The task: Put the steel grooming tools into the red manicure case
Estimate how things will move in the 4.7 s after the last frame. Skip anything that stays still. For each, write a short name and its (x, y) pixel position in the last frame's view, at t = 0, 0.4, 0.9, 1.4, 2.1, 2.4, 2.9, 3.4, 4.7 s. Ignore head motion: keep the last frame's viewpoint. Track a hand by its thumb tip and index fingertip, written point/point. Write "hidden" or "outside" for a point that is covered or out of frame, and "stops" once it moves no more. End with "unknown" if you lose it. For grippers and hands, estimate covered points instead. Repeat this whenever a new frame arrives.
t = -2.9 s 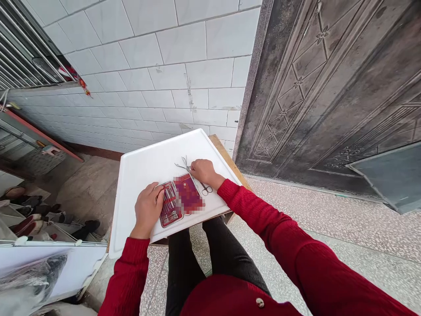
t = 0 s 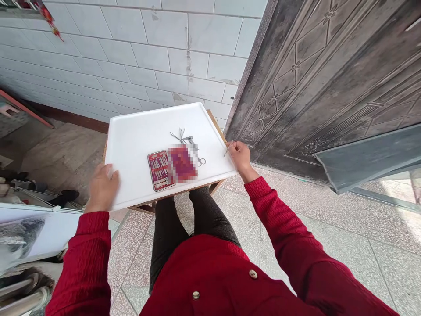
slim steel manicure pick: (226, 152) (191, 152) (186, 155) (187, 155) (185, 155) (185, 157) (187, 163) stops
slim steel manicure stick: hidden hidden hidden hidden hidden hidden (187, 143) (187, 144) (185, 154)
left hand: (117, 172)/(114, 167) (165, 159)/(170, 158) (158, 159)/(161, 156) (151, 160)/(156, 155) (151, 159)/(157, 155) (151, 159)/(157, 155) stops
right hand: (232, 147)/(231, 150) (189, 149)/(194, 147) (183, 151)/(182, 146) (185, 152)/(183, 147) (185, 151)/(180, 148) (186, 153)/(181, 152) (187, 156)/(183, 159) (190, 148)/(188, 150) (183, 154)/(179, 148)

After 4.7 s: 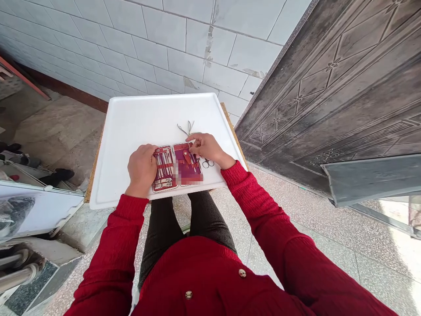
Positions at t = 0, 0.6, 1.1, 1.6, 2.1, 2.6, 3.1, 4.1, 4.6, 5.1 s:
slim steel manicure stick: (191, 151) (191, 153) (192, 158) (193, 158) (193, 160) stops
flat steel cuticle pusher: (189, 126) (189, 126) (189, 126) (189, 126) (189, 126) (189, 126) (189, 126) (181, 127) (190, 142) (190, 148)
right hand: (189, 151)/(185, 144) (191, 151)/(185, 144) (192, 150)/(190, 154) (194, 145)/(193, 150) (204, 133)/(201, 137) (191, 125)/(196, 131) (192, 130)/(194, 132) (183, 129)/(183, 131) (185, 138)/(190, 139) (189, 153)/(192, 152)

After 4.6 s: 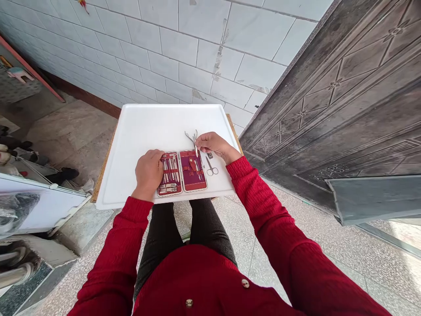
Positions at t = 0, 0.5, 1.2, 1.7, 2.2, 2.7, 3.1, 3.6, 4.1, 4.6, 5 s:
flat steel cuticle pusher: (196, 149) (196, 155) (193, 157) (196, 162) stops
steel cuticle nippers: (192, 139) (192, 139) (192, 139) (192, 139) (192, 139) (192, 139) (192, 139) (192, 139) (191, 140) (192, 137) (188, 147)
left hand: (158, 161)/(165, 154) (158, 160)/(164, 153) (158, 160)/(165, 153) (159, 160)/(165, 153) (158, 160)/(165, 153) (158, 160)/(165, 154) (158, 160)/(165, 154) (158, 160)/(165, 153) (158, 161)/(164, 153) (170, 160)/(177, 155) (188, 159)/(189, 160)
right hand: (192, 145)/(197, 146) (195, 159)/(197, 159) (188, 156)/(187, 155) (192, 153)/(193, 155) (196, 156)/(197, 154) (201, 148)/(200, 148) (212, 141)/(208, 141) (205, 139)/(203, 140) (196, 136)/(197, 135) (195, 134)/(193, 132) (192, 142)/(189, 134)

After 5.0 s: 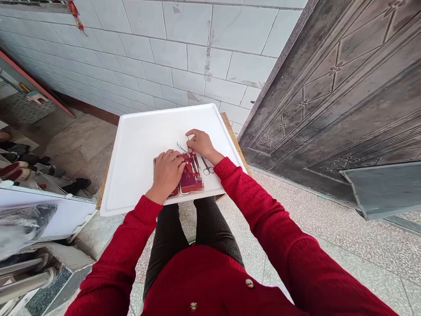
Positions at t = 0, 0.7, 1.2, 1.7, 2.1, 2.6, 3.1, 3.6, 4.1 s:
steel cuticle nippers: (185, 150) (184, 152) (189, 157) (190, 161) (188, 167) stops
steel tweezers: (197, 143) (197, 143) (197, 143) (197, 143) (197, 143) (197, 143) (196, 143) (194, 143) (191, 152)
left hand: (183, 162)/(186, 163) (186, 164)/(189, 169) (185, 162)/(188, 167) (185, 161)/(187, 165) (180, 160)/(184, 161) (175, 160)/(179, 160) (178, 161)/(182, 161) stops
right hand: (188, 145)/(185, 138) (187, 150)/(182, 143) (191, 149)/(189, 149) (192, 154)/(190, 154) (197, 145)/(195, 147) (201, 140)/(198, 142) (198, 142)/(197, 141) (199, 145)/(198, 142) (198, 153)/(195, 150)

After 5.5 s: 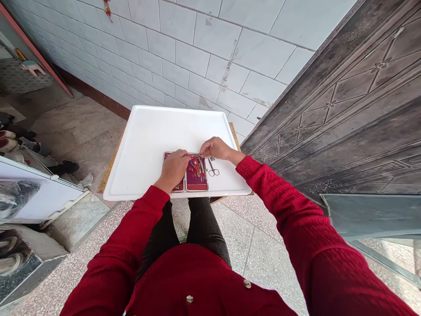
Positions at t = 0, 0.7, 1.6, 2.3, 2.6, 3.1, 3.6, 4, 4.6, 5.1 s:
steel nail clipper: (212, 158) (212, 158) (212, 158) (212, 158) (212, 158) (210, 152) (213, 152) (198, 171) (190, 168) (190, 167)
left hand: (187, 160)/(191, 162) (186, 160)/(191, 162) (187, 159)/(192, 161) (187, 158)/(192, 160) (187, 157)/(193, 157) (184, 156)/(191, 155) (179, 169)/(184, 167) (183, 182)/(188, 181) (181, 182)/(186, 181) (188, 181)/(193, 178)
right hand: (201, 158)/(201, 156) (202, 156)/(201, 158) (201, 155)/(199, 157) (196, 158)/(196, 157) (211, 148)/(212, 150) (210, 154)/(212, 156) (214, 158)/(215, 157) (200, 180)/(201, 178) (190, 172)/(191, 170) (214, 172)/(212, 170)

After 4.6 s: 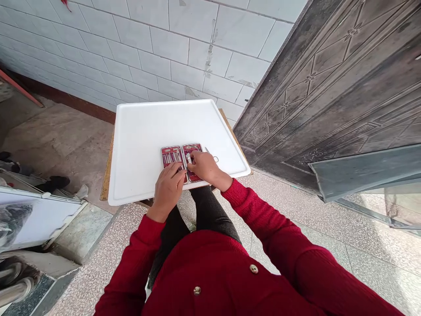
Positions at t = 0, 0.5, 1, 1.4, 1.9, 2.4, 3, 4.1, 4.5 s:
small steel scissors: (212, 156) (212, 156) (211, 156) (210, 157) (212, 157) (211, 156) (209, 170) (197, 168) (196, 169)
left hand: (183, 175)/(188, 173) (190, 173)/(195, 169) (191, 172)/(195, 167) (192, 171)/(195, 167) (186, 172)/(189, 167) (134, 169)/(136, 165) (128, 175)/(130, 170) (128, 176)/(131, 173) (124, 179)/(122, 172)
right hand: (190, 164)/(191, 162) (213, 160)/(211, 158) (215, 157)/(216, 158) (216, 158)/(216, 159) (219, 157)/(219, 158) (213, 162)/(215, 156) (215, 177)/(216, 180) (197, 172)/(200, 175) (218, 168)/(216, 163)

